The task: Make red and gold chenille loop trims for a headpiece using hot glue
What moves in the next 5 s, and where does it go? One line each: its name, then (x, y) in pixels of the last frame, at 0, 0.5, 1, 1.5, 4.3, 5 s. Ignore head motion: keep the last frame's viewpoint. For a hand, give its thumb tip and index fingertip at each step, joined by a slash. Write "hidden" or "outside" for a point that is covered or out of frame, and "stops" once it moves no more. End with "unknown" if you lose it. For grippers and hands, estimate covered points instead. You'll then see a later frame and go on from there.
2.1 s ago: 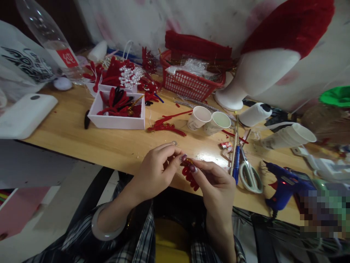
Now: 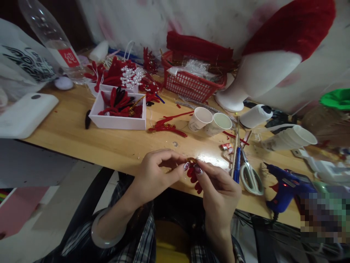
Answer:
red looped chenille stem: (193, 175) (192, 174) (192, 175) (185, 175) (201, 159) (208, 153)
gold tinsel stem: (191, 161) (190, 160) (190, 162) hidden (172, 152) (172, 152)
blue hot glue gun: (287, 185) (287, 185) (287, 185) (287, 185) (287, 185) (297, 177)
left hand: (185, 166)/(187, 163) (186, 164)/(188, 163) (185, 162)/(186, 162) (183, 155)/(181, 166) (210, 161)/(201, 162) (216, 149)/(205, 160)
right hand: (196, 169)/(198, 162) (195, 167)/(196, 161) (193, 167)/(193, 162) (187, 168)/(188, 161) unknown

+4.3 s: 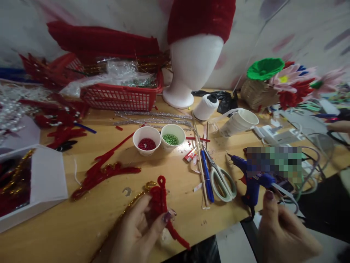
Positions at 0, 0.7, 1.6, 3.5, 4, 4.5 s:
blue hot glue gun: (252, 178) (262, 199) (225, 216) hidden (231, 208) (234, 214)
left hand: (171, 209)/(165, 202) (168, 205)/(166, 209) (163, 211)/(164, 211) (164, 213)/(164, 215) (166, 218)/(167, 218) (164, 216)/(164, 216)

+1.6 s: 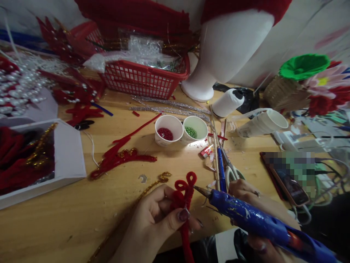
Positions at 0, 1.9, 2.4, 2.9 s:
blue hot glue gun: (260, 221) hidden (269, 215) (271, 221)
left hand: (192, 206)/(184, 205) (193, 209)/(185, 208) (196, 214)/(189, 212) (193, 212)/(185, 209)

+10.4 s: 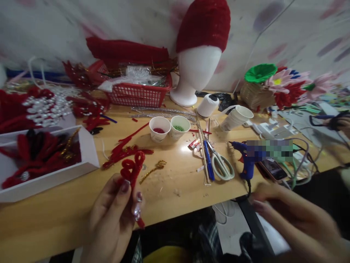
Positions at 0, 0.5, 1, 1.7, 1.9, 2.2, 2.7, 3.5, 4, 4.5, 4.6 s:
red looped chenille stem: (133, 175) (144, 209) (195, 178) (192, 189) (193, 193) (195, 194) (193, 192) (193, 193) (193, 196) stops
gold tinsel stem: (147, 175) (147, 175) (110, 228) (101, 226) (99, 248) (101, 255) (102, 248) (110, 247) (110, 247) (109, 248) (108, 248)
left hand: (135, 182)/(128, 185) (149, 218)/(144, 220) (155, 175)/(154, 172) (155, 176)/(155, 177) (160, 183)/(161, 183) (161, 185)/(163, 185) (163, 186)/(164, 186) (166, 194)/(173, 193) (166, 199)/(177, 196) stops
right hand: (233, 201)/(234, 203) (148, 223)/(147, 219) (199, 177)/(194, 182) (201, 187)/(197, 192) (203, 192)/(199, 193) (205, 194)/(201, 196) (202, 192)/(199, 194) (203, 193)/(199, 194) (202, 196)/(199, 197) stops

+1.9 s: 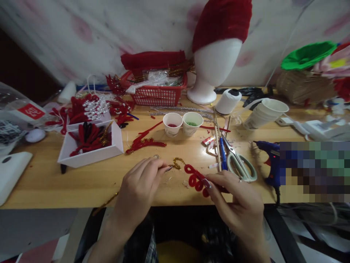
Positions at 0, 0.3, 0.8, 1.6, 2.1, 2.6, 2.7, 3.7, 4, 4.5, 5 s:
red looped chenille stem: (197, 180) (199, 182) (197, 180) (198, 181) (197, 184) (197, 185) (197, 186) (196, 183) (197, 184) (190, 176) (183, 163)
gold tinsel stem: (116, 196) (116, 198) (117, 193) (121, 193) (121, 192) (120, 192) (120, 192) (120, 185) (118, 193) (155, 168) (158, 160)
left hand: (166, 166)/(167, 166) (167, 167)/(168, 167) (167, 167)/(168, 167) (169, 174)/(175, 174) (169, 178)/(179, 177) (173, 178)/(178, 179) (171, 178)/(178, 178) (175, 175)/(175, 172) (175, 177)/(179, 169) (168, 172)/(167, 157) (162, 170)/(161, 170)
right hand: (208, 181)/(203, 181) (209, 184)/(204, 184) (207, 182)/(203, 182) (208, 183)/(203, 182) (207, 185)/(202, 184) (206, 187)/(202, 185) (205, 186)/(202, 185) (203, 183)/(198, 182) (204, 186)/(199, 185) (199, 178)/(194, 177) (196, 164)/(189, 164)

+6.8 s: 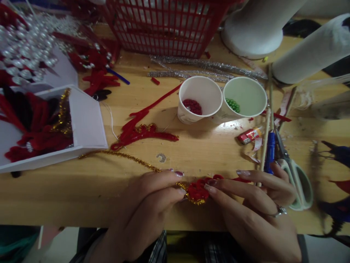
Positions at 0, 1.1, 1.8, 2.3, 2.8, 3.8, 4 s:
gold tinsel stem: (141, 162) (136, 156) (136, 160) (130, 168) (129, 172) (121, 171) (121, 171)
left hand: (168, 192)/(181, 193) (167, 189)/(177, 191) (174, 185)/(185, 169) (170, 181)/(184, 169) (168, 180)/(182, 165) (182, 242)/(173, 243) (172, 217)/(182, 223)

